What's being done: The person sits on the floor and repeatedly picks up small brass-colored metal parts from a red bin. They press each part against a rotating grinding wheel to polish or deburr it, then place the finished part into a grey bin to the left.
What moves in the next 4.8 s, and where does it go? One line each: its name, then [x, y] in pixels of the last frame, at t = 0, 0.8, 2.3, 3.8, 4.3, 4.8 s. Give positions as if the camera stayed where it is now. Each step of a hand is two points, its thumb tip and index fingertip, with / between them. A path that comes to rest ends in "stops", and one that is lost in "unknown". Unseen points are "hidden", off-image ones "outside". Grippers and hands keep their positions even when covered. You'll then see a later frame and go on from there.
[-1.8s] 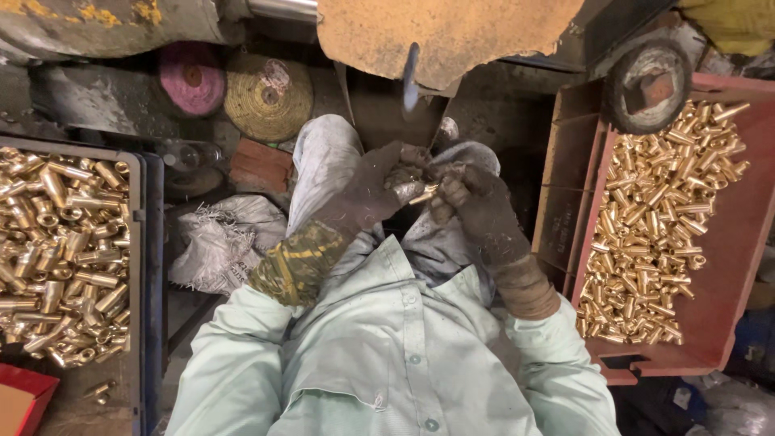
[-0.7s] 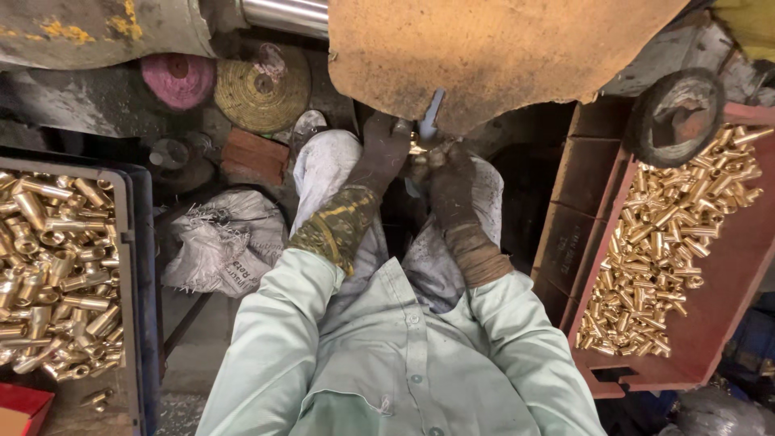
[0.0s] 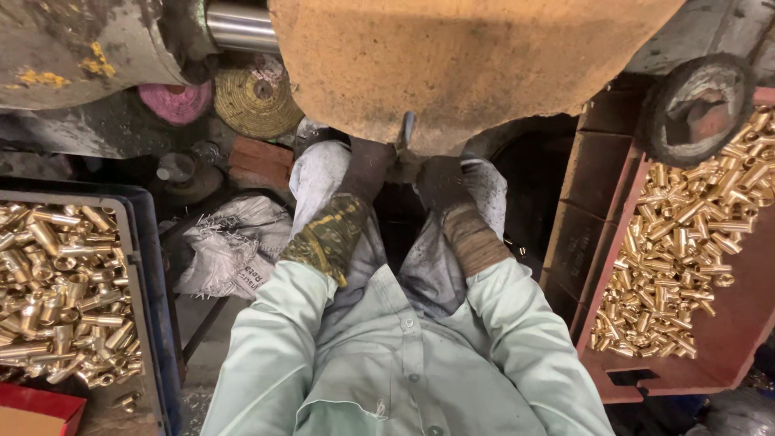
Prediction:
brass tee fitting: [408, 153] [402, 148] [415, 155] [420, 157] [415, 243] [407, 186]
left hand: [393, 130]/[387, 107] [391, 131]/[393, 123] [410, 141]/[412, 145] [407, 138]/[421, 152] [412, 256]/[404, 232] [392, 168]/[397, 167]
right hand: [418, 177]/[425, 180] [423, 173]/[422, 169] [425, 164]/[429, 148] [421, 183]/[426, 159] [396, 259]/[407, 215] [392, 202]/[401, 177]

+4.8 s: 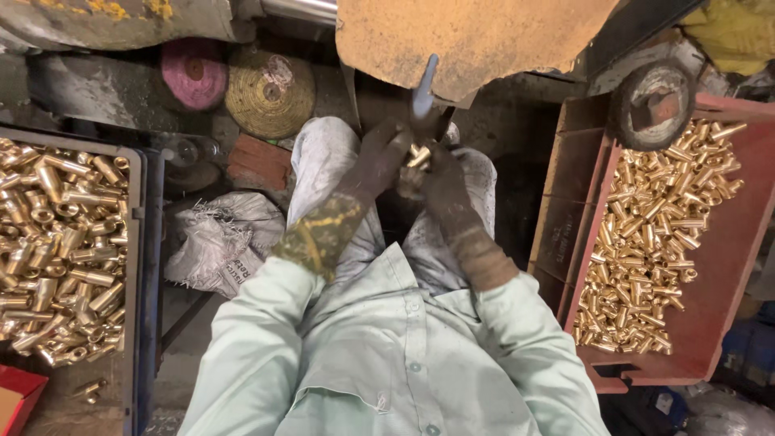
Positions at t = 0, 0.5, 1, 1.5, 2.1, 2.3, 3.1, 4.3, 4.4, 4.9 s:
brass tee fitting: [419, 156] [414, 138] [417, 143] [412, 139] [404, 133] [407, 123] [427, 166] [414, 141] [415, 141] [424, 140]
left hand: [407, 137]/[411, 138] [412, 119]/[411, 108] [409, 123]/[411, 125] [403, 124]/[410, 125] [400, 124]/[405, 109] [399, 113]/[403, 114] [410, 166]/[406, 153] [411, 149]/[409, 147] [409, 162]/[405, 155] [406, 123]/[406, 121]
right hand: [404, 170]/[412, 150] [407, 137]/[408, 135] [407, 151]/[413, 141] [405, 145]/[405, 140] [402, 134]/[403, 138] [399, 132]/[402, 134] [427, 183]/[442, 131] [419, 148]/[424, 148] [423, 152]/[423, 146] [420, 147]/[434, 117]

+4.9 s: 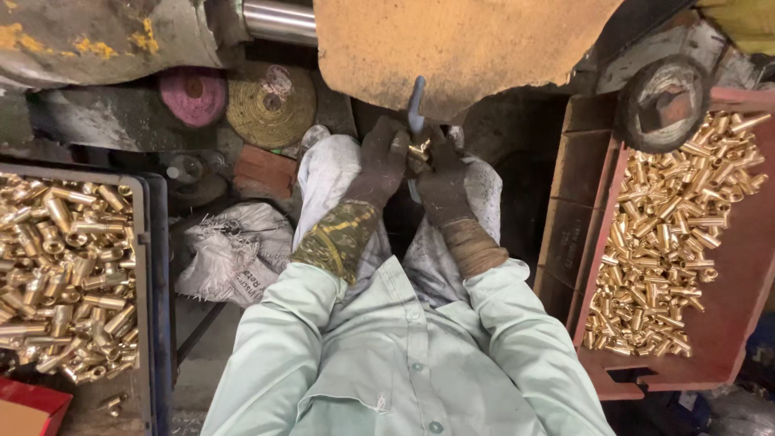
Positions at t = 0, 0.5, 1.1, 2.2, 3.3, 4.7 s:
brass tee fitting: [419, 150] [415, 149] [416, 153] [404, 153] [344, 193] hidden
reddish-brown polishing compound block: [673, 109] [673, 109] [673, 109] [673, 109] [673, 109] [690, 127]
left hand: [399, 135]/[400, 132] [401, 133]/[406, 131] [398, 132]/[406, 136] [392, 156]/[389, 147] [330, 198]/[327, 191] [285, 244]/[273, 231]
right hand: [415, 158]/[427, 127] [414, 157]/[425, 151] [410, 174]/[424, 139] [401, 169]/[397, 176] [409, 210]/[398, 196] [657, 129]/[703, 100]

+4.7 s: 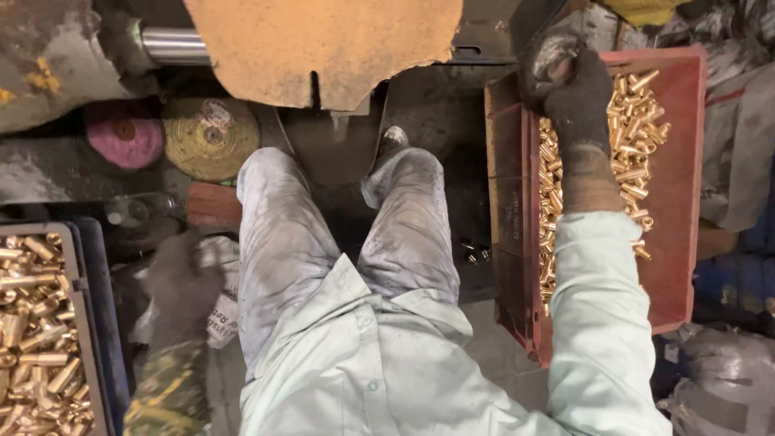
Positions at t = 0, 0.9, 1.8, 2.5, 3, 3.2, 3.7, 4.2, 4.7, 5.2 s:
brass tee fitting: hidden hidden hidden hidden hidden [556, 206] [373, 236] [367, 216] [343, 202] [342, 149]
reddish-brown polishing compound block: [558, 69] [330, 154] [545, 82] [548, 69] stops
left hand: [213, 248]/[198, 238] [317, 168]/[323, 158] [315, 210]/[324, 198] [305, 205]/[315, 197] [301, 199]/[310, 192] [311, 202]/[321, 193] [353, 228]/[367, 226] [320, 213]/[343, 209] [320, 200]/[325, 191] [321, 146]/[321, 147]
right hand: [539, 79]/[571, 47] [325, 164]/[340, 134] [532, 91]/[577, 57] [526, 204]/[549, 179] [557, 197]/[562, 198] [578, 203]/[575, 189] [389, 255]/[388, 191] [352, 228]/[357, 198] [341, 212]/[336, 181] [343, 159]/[339, 131]

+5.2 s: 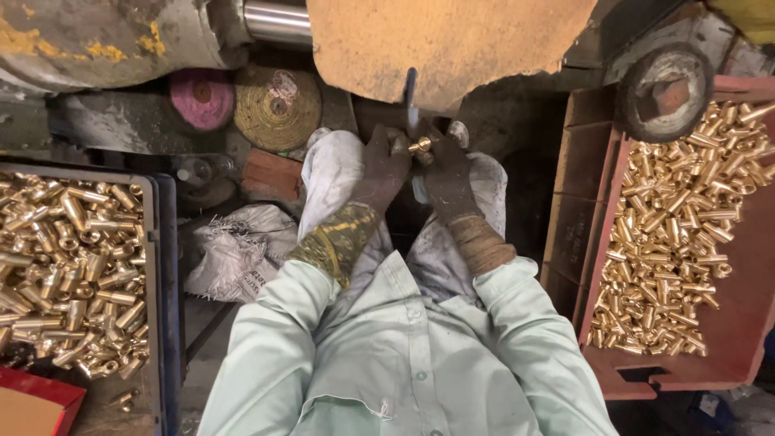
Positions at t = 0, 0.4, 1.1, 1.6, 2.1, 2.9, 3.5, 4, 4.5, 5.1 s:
brass tee fitting: [420, 145] [414, 164] [415, 160] [425, 149] [418, 163] hidden hidden [420, 149] [420, 155] [415, 152]
left hand: [400, 140]/[399, 139] [419, 156]/[410, 147] [407, 135]/[406, 136] [407, 139]/[410, 140] [403, 137]/[408, 135] [406, 134]/[412, 139] [411, 154]/[406, 126] [402, 138]/[404, 142] [407, 141]/[410, 142] [412, 149]/[415, 145]
right hand: [420, 155]/[421, 127] [417, 164]/[419, 160] [421, 147]/[423, 143] [429, 147]/[427, 138] [424, 154]/[423, 146] [432, 146]/[423, 150] [431, 185]/[433, 184] [415, 158]/[418, 145] [423, 155]/[425, 149] [425, 160]/[419, 168]

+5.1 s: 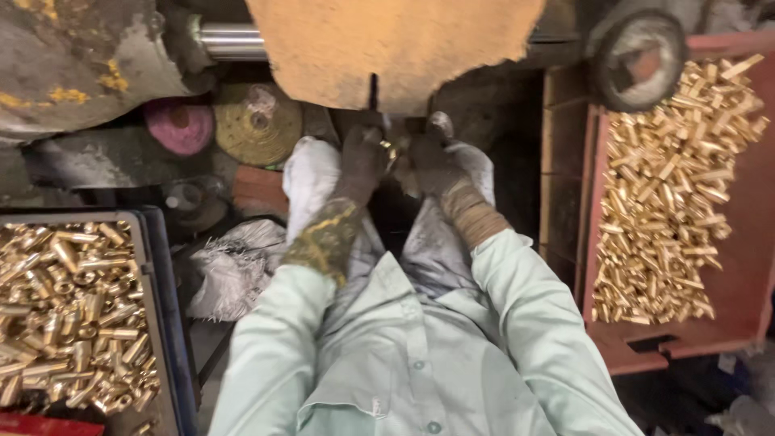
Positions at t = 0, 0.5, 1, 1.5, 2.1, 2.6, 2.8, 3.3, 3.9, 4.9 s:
brass tee fitting: [389, 150] [381, 226] [401, 192] [376, 177] [392, 220] [424, 219] [404, 219] [387, 150] [396, 151] [389, 146]
reddish-brown polishing compound block: [643, 64] [646, 60] [431, 161] [386, 147] [650, 62] [649, 68] stops
left hand: [386, 147]/[388, 143] [357, 223]/[372, 216] [374, 194]/[385, 186] [354, 180]/[362, 174] [374, 215]/[383, 206] [418, 228]/[415, 212] [384, 201]/[386, 187] [374, 122]/[376, 123] [381, 141]/[384, 130] [376, 137]/[383, 135]
right hand: [400, 158]/[395, 166] [611, 76]/[670, 41] [427, 164]/[439, 136] [383, 154]/[390, 136] [605, 69]/[683, 25] [442, 209]/[428, 192] [425, 215]/[411, 199] [400, 160]/[400, 151] [421, 176]/[425, 172] [403, 146]/[398, 156]

